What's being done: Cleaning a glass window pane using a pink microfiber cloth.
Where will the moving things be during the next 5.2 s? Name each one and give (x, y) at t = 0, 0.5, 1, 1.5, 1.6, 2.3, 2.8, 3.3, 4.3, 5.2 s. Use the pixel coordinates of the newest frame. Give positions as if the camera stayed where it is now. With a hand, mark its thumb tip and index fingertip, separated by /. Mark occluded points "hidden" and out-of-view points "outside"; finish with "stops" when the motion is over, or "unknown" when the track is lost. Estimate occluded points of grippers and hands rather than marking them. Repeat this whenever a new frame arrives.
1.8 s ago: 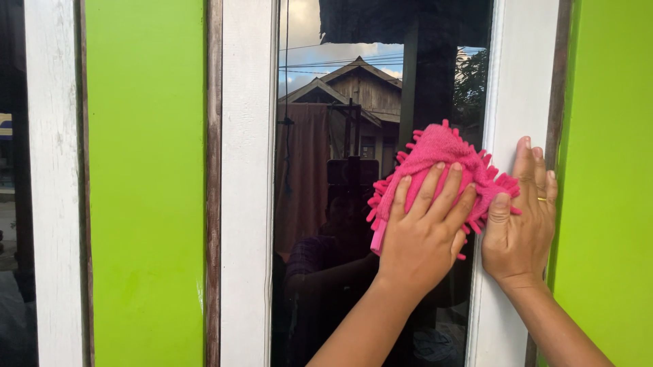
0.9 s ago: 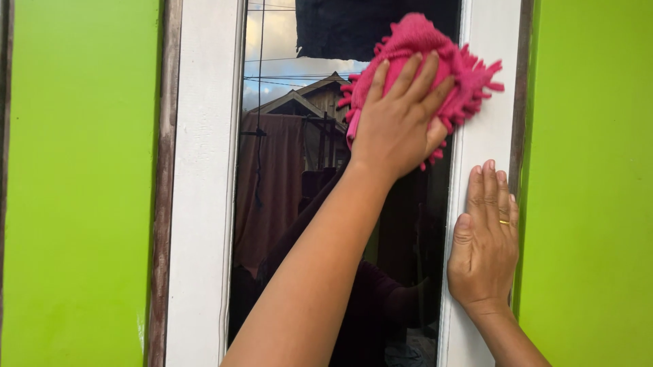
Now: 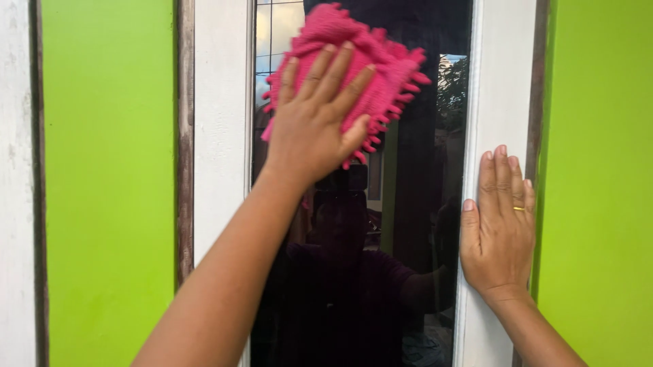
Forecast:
pink microfiber cloth: (339, 82) (342, 55) (420, 95) (335, 120) (317, 112) (399, 87) (390, 158) (311, 96) (302, 113) (246, 25)
left hand: (368, 118)/(368, 64) (384, 71)/(364, 17) (441, 131)/(454, 88) (358, 150)/(365, 101) (339, 139)/(337, 91) (427, 121)/(421, 67) (409, 194)/(419, 143) (342, 117)/(323, 62) (324, 120)/(311, 80) (290, 37)/outside
right hand: (471, 204)/(490, 153) (466, 200)/(488, 152) (470, 202)/(490, 154) (473, 203)/(490, 155) (473, 203)/(491, 155) (470, 201)/(490, 153) (474, 202)/(491, 154) (472, 203)/(491, 154) (466, 206)/(490, 153) (475, 147)/(497, 98)

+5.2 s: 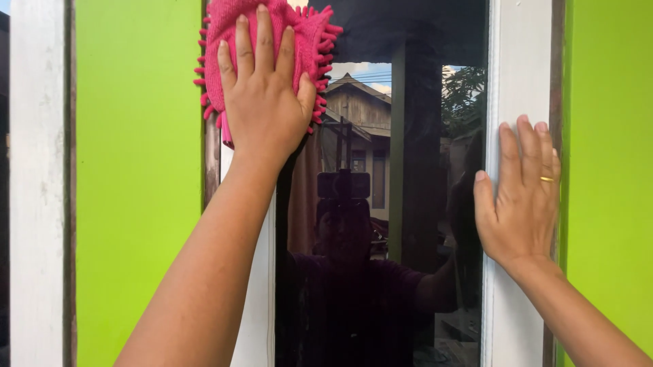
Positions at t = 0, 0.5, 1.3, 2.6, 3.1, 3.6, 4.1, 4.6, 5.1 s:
pink microfiber cloth: (265, 66) (269, 83) (283, 176) (341, 185) (377, 125) (424, 165) (434, 212) (437, 218) (435, 240)
left hand: (306, 76)/(285, 28) (311, 96)/(288, 47) (319, 199)/(304, 149) (381, 220)/(382, 169) (420, 146)/(408, 95) (467, 198)/(465, 148) (475, 253)/(473, 202) (455, 234)/(458, 180) (293, 221)/(295, 182)
right hand: (485, 176)/(505, 130) (481, 179)/(507, 128) (484, 176)/(508, 128) (479, 211)/(506, 163) (478, 212)/(503, 164) (486, 216)/(506, 172) (491, 223)/(525, 181) (458, 246)/(464, 199) (384, 259)/(416, 205)

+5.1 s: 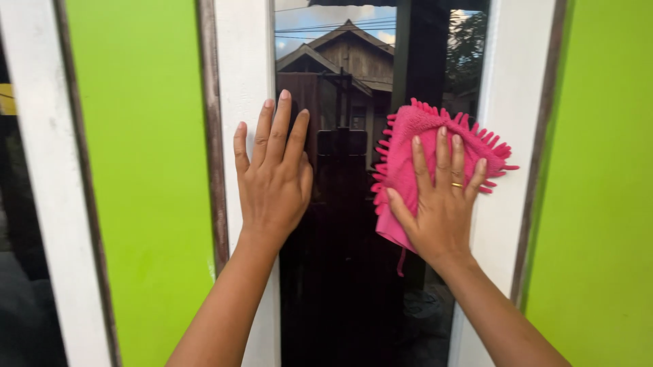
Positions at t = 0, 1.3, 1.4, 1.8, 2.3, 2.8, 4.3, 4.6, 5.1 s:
pink microfiber cloth: (437, 171) (507, 168) (510, 151) (519, 94) (514, 142) (514, 131) (508, 180) (507, 180) (502, 135)
left hand: (299, 154)/(301, 113) (289, 147)/(294, 109) (288, 147)/(291, 105) (286, 147)/(289, 107) stops
right hand: (386, 191)/(420, 137) (475, 187)/(489, 136) (476, 172)/(489, 121) (483, 117)/(500, 64) (479, 165)/(500, 112) (482, 153)/(495, 99) (474, 199)/(498, 150) (472, 199)/(496, 150) (475, 161)/(494, 108)

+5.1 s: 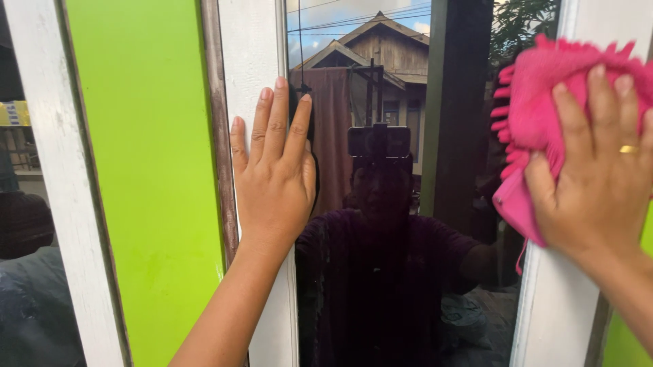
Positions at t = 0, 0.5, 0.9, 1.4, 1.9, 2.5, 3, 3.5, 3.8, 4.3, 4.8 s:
pink microfiber cloth: (573, 124) (580, 73) (598, 104) (554, 184) (504, 126) (511, 107) (487, 206) (479, 259) (481, 208) (510, 64) (491, 148)
left hand: (301, 146)/(303, 100) (300, 144)/(301, 100) (304, 146)/(305, 100) (305, 147)/(307, 100) (309, 149)/(309, 103) (303, 149)/(304, 104) (295, 177)/(293, 134) (297, 186)/(297, 143) (300, 189)/(300, 146) (305, 188)/(306, 145) (305, 188)/(307, 146)
right hand: (535, 158)/(562, 90) (548, 104)/(584, 40) (541, 139)/(584, 66) (493, 201)/(523, 145) (443, 154)/(474, 82) (440, 136)/(479, 66) (427, 227)/(459, 173) (422, 277)/(450, 229) (421, 231)/(449, 172) (443, 92)/(485, 14) (430, 172)/(464, 106)

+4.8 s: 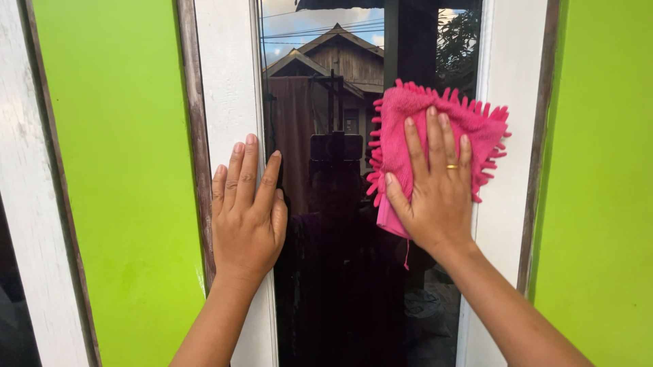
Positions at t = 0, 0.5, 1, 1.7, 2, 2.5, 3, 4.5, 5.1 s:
pink microfiber cloth: (434, 153) (375, 211) (346, 189) (326, 45) outside (430, 10) (323, 10) (345, 77) (320, 54)
left hand: (275, 192)/(276, 153) (282, 204)/(287, 168) (386, 216)/(373, 167) (365, 65)/(336, 6) (433, 5)/outside (471, 46)/outside (362, 36)/outside (384, 112)/(379, 59) (363, 80)/(335, 39)
right hand: (386, 175)/(411, 118) (325, 232)/(358, 177) (399, 186)/(393, 148) (465, 184)/(475, 136) (467, 183)/(496, 130) (468, 182)/(493, 132) (466, 184)/(488, 134) (479, 177)/(505, 125) (470, 128)/(507, 68)

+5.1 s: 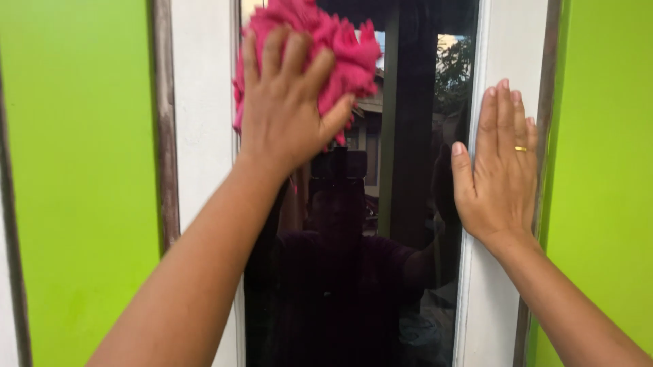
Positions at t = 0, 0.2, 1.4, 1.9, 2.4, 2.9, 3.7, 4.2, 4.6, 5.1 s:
pink microfiber cloth: (304, 69) (304, 51) (308, 106) (370, 112) (339, 192) (336, 189) (289, 269) (216, 142) (215, 52) (226, 180)
left hand: (348, 97)/(321, 55) (349, 61)/(327, 2) (346, 149)/(350, 98) (413, 152)/(413, 97) (372, 234)/(379, 184) (385, 199)/(356, 151) (296, 287)/(293, 249) (262, 153)/(241, 99) (263, 75)/(242, 10) (267, 199)/(254, 148)
right hand: (460, 151)/(497, 90) (462, 151)/(496, 92) (456, 149)/(489, 91) (474, 140)/(495, 90) (471, 168)/(497, 107) (466, 184)/(491, 130) (454, 187)/(486, 132) (462, 187)/(494, 131) (466, 190)/(495, 136) (473, 190)/(496, 136)

